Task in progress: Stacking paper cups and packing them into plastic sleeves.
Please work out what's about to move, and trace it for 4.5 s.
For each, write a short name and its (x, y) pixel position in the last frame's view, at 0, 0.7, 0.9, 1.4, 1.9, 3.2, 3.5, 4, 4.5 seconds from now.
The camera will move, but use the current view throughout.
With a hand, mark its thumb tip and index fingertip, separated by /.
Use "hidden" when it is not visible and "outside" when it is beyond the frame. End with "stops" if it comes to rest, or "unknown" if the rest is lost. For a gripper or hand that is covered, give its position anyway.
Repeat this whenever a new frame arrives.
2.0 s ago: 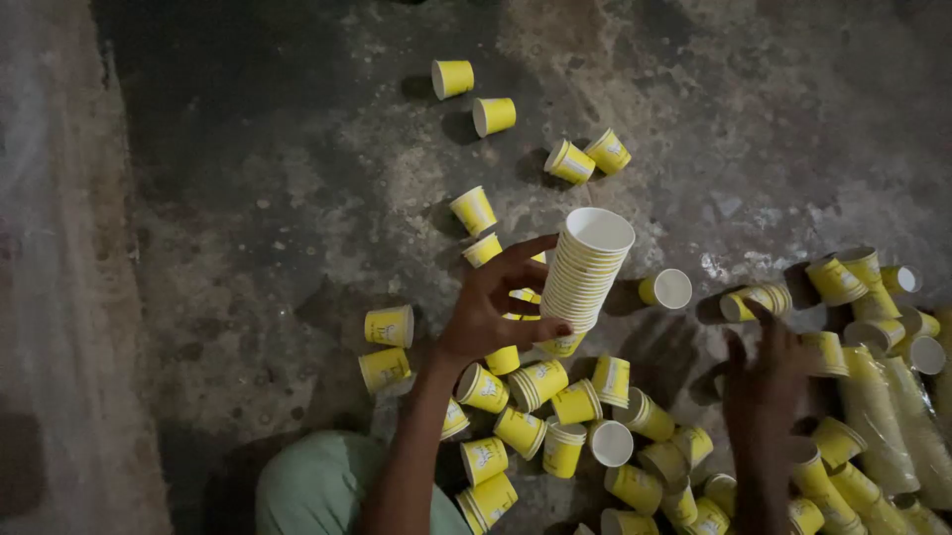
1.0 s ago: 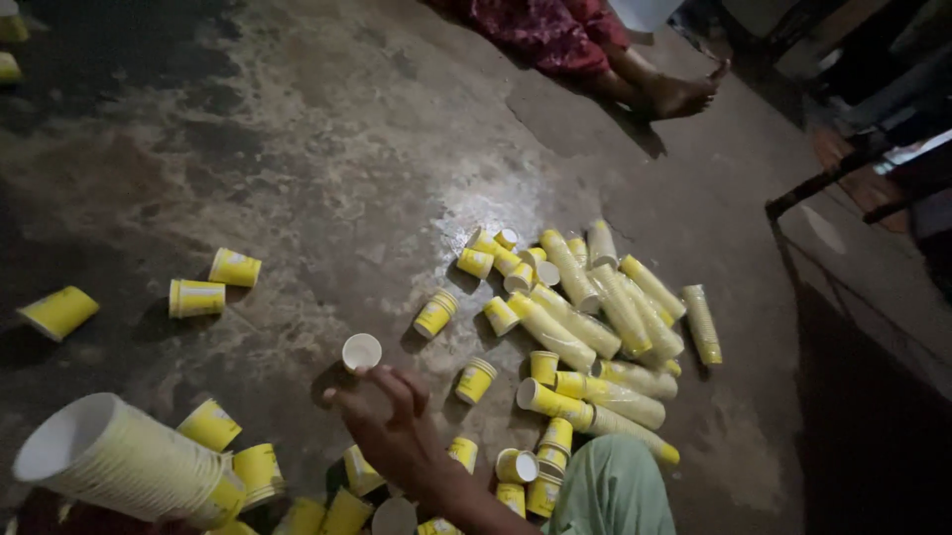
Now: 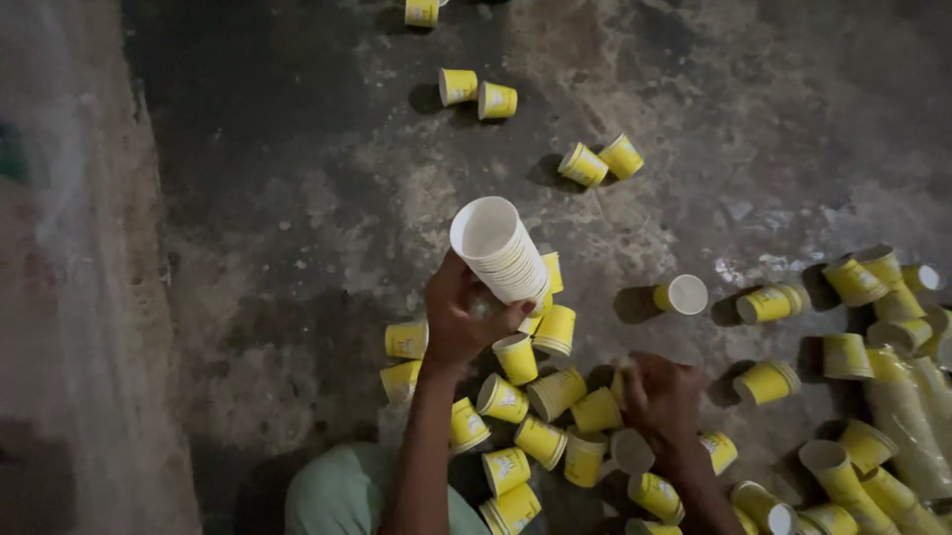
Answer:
tall stack of yellow paper cups: (503, 257) (477, 242) (497, 253) (511, 261) (490, 250) (610, 319) (610, 319) (619, 312) (500, 256)
yellow paper cup: (458, 86) (458, 86) (458, 86) (486, 86) (538, 173) stops
yellow paper cup: (497, 101) (497, 101) (497, 101) (505, 74) (603, 162) hidden hidden hidden hidden
left hand: (527, 304)/(499, 237) (513, 279)/(465, 227) (505, 271)/(460, 221) (482, 263)/(446, 221) (531, 288)/(501, 240) (601, 357)/(614, 285) (599, 357)/(611, 284) (591, 341)/(603, 274) (533, 297)/(499, 246)
right hand: (612, 363)/(638, 392) (530, 124)/(534, 31) (502, 124)/(477, 32) (502, 109)/(477, 68) (593, 216)/(564, 163) (630, 361)/(633, 326) (586, 359)/(629, 322) (599, 359)/(663, 307) (641, 222)/(650, 183)

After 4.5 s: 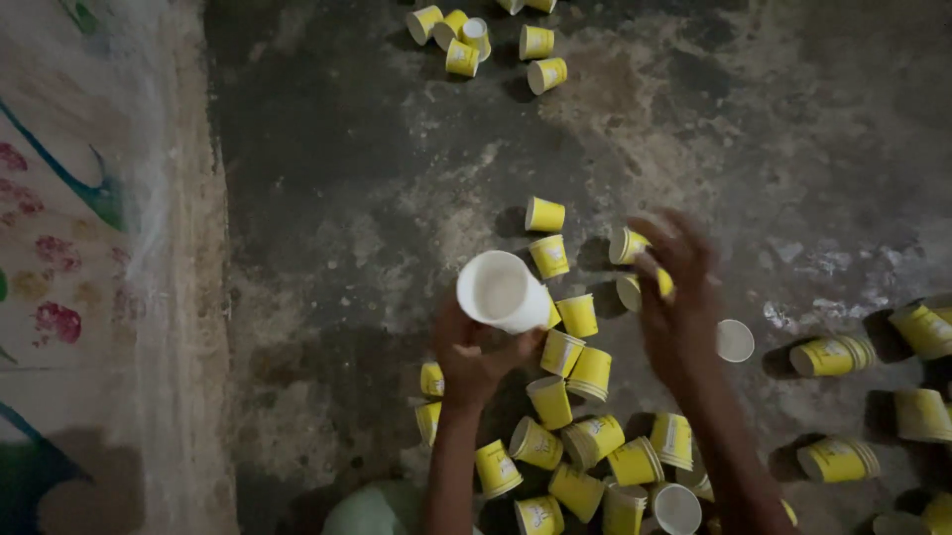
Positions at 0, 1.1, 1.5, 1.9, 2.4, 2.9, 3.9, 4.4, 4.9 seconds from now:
tall stack of yellow paper cups: (504, 294) (547, 307) (609, 336) (610, 342) (615, 349) (565, 309) (551, 306) (557, 309) (592, 326)
yellow paper cup: (544, 215) (663, 254) (713, 299) (693, 310) (642, 328) hidden hidden hidden hidden
yellow paper cup: (629, 245) (629, 245) (629, 245) (629, 245) (629, 245) (629, 245) (636, 219) (719, 304) (808, 298)
left hand: (535, 334)/(503, 285) (557, 356)/(541, 305) (595, 392)/(594, 319) (602, 401)/(603, 324) (604, 406)/(605, 338) (569, 370)/(557, 315) (558, 364)/(543, 309) (562, 365)/(547, 310) (583, 380)/(576, 311)
right hand: (641, 263)/(647, 226) (698, 287)/(690, 266) (757, 332)/(753, 315) (725, 347)/(709, 319) (657, 351)/(656, 312) (726, 326)/(749, 272) (667, 238)/(641, 221) (701, 319)/(736, 316) (816, 316)/(815, 307)

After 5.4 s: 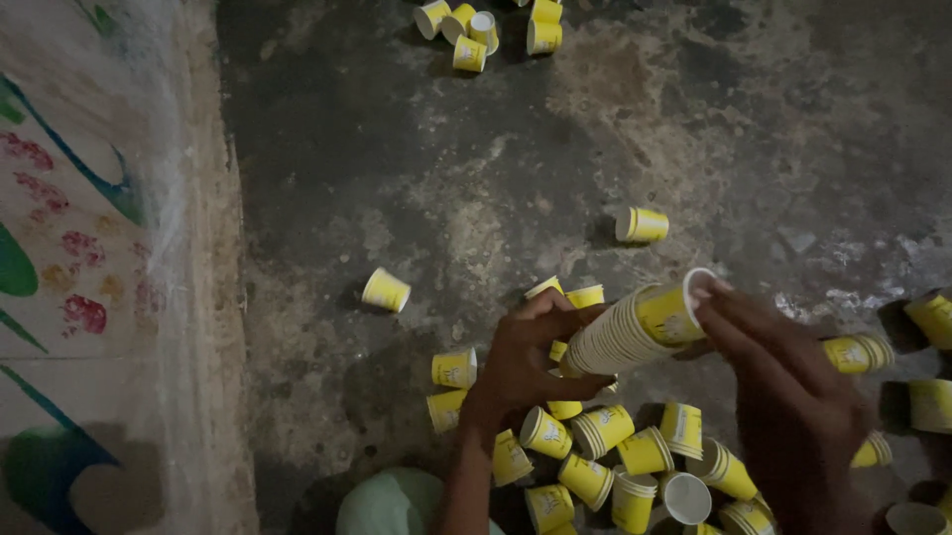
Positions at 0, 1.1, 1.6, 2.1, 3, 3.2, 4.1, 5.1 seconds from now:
tall stack of yellow paper cups: (617, 336) (586, 303) (581, 313) (602, 320) (624, 338) (617, 322) (535, 287) (534, 284)
yellow paper cup: (643, 224) (643, 224) (643, 224) (643, 224) (643, 224) (643, 224) (643, 224) (648, 194)
yellow paper cup: (637, 321) (637, 321) (637, 321) (717, 282) (664, 330) hidden hidden hidden
left hand: (609, 389)/(609, 305) (583, 366)/(572, 303) (575, 370)/(562, 306) (585, 374)/(578, 300) (607, 391)/(608, 317) (592, 372)/(589, 301) (551, 337)/(525, 285) (549, 334)/(526, 288)
right hand: (720, 326)/(702, 297) (774, 361)/(880, 274) (616, 340)/(654, 281) (726, 314)/(747, 287) (658, 366)/(655, 327) (702, 362)/(697, 331) (668, 313)/(640, 267) (657, 217)/(651, 201)

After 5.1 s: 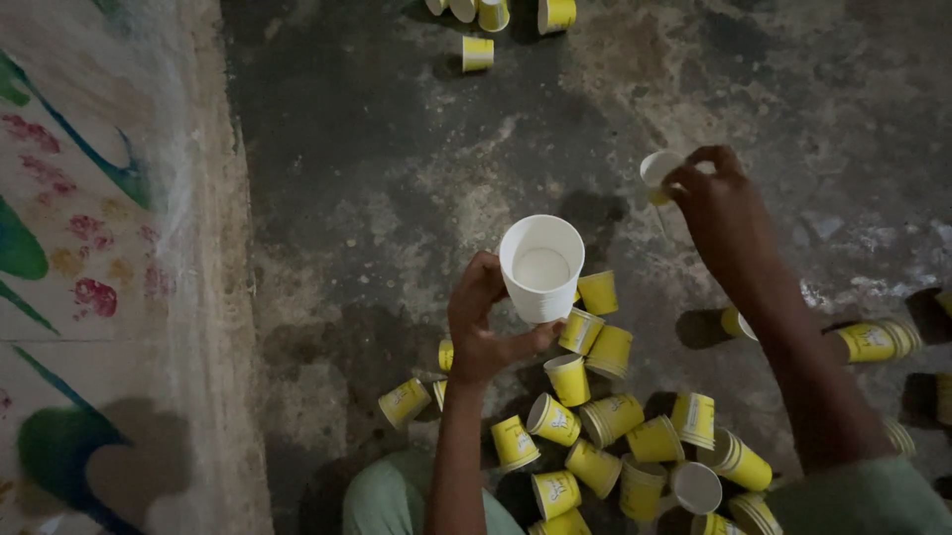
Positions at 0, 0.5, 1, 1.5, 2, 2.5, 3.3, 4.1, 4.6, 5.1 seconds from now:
tall stack of yellow paper cups: (541, 270) (559, 276) (607, 291) (612, 312) (639, 324) (641, 328) (623, 316) stops
yellow paper cup: (663, 177) (747, 291) (828, 306) hidden hidden hidden hidden hidden hidden hidden
left hand: (557, 323)/(533, 275) (565, 328)/(544, 279) (592, 342)/(581, 272) (604, 360)/(599, 285) (622, 390)/(624, 321) (618, 400)/(627, 327) (605, 393)/(615, 311) (602, 393)/(604, 303) (605, 392)/(610, 313) (605, 392)/(612, 322)
right hand: (675, 199)/(669, 182) (675, 281)/(700, 266) (826, 306)/(819, 310) (701, 333)/(710, 291) (654, 348)/(691, 285) (619, 372)/(675, 280) (612, 360)/(687, 268) (610, 363)/(687, 283) stops

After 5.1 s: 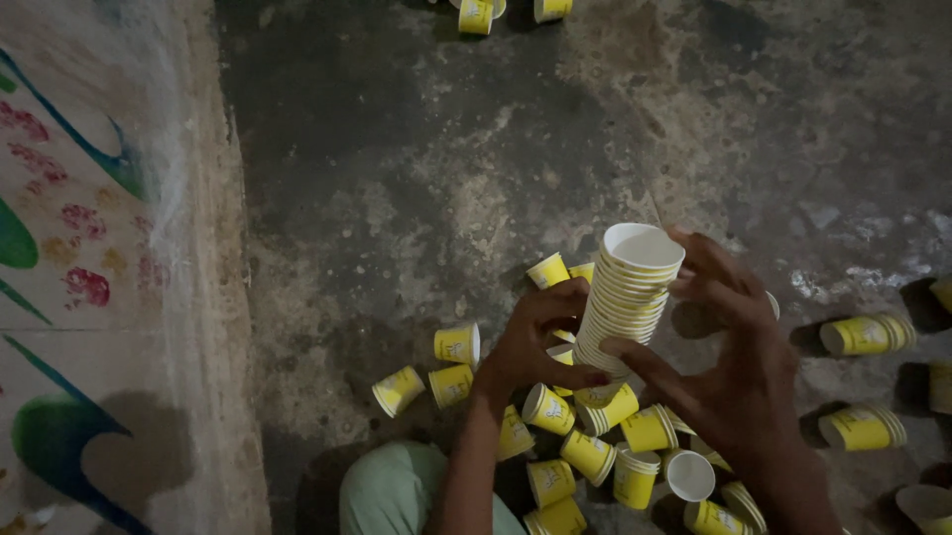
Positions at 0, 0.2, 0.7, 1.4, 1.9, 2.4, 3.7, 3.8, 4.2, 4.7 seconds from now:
tall stack of yellow paper cups: (625, 308) (625, 307) (625, 307) (624, 309) (627, 312) (626, 309) (643, 313) stops
right hand: (612, 354)/(687, 276) (614, 349)/(678, 270) (615, 353)/(678, 271) (615, 360)/(660, 274) (638, 345)/(700, 281) (632, 350)/(673, 280) (632, 380)/(681, 303) (626, 384)/(672, 311) (626, 390)/(663, 315) (627, 397)/(650, 323)

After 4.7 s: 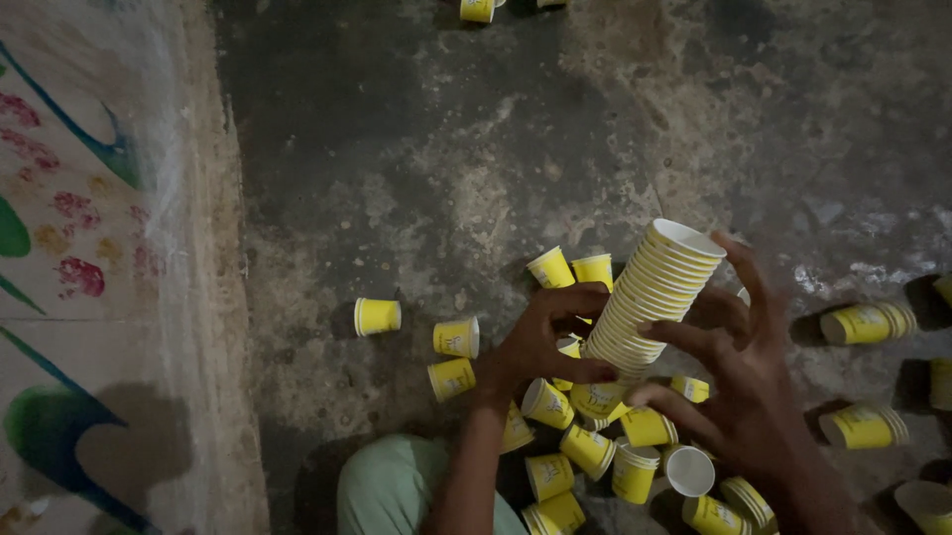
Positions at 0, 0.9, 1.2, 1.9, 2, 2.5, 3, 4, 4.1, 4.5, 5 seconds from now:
tall stack of yellow paper cups: (647, 311) (647, 310) (649, 311) (647, 311) (647, 309) (653, 310) (658, 307) (680, 288) (682, 277) (647, 293) (646, 292)
left hand: (610, 377)/(624, 307) (608, 375)/(628, 316) (608, 376)/(629, 316) (606, 372)/(628, 314) (609, 372)/(627, 317) (615, 368)/(631, 308) (617, 360)/(631, 262) (552, 333)/(548, 286) (476, 393)/(471, 343) unknown
right hand: (630, 397)/(654, 323) (622, 397)/(641, 324) (636, 379)/(645, 327) (630, 379)/(650, 316) (629, 381)/(648, 316) (625, 389)/(684, 289) (624, 388)/(755, 245) (646, 339)/(699, 266) (644, 338)/(673, 273) (600, 355)/(638, 279) (593, 347)/(618, 290)

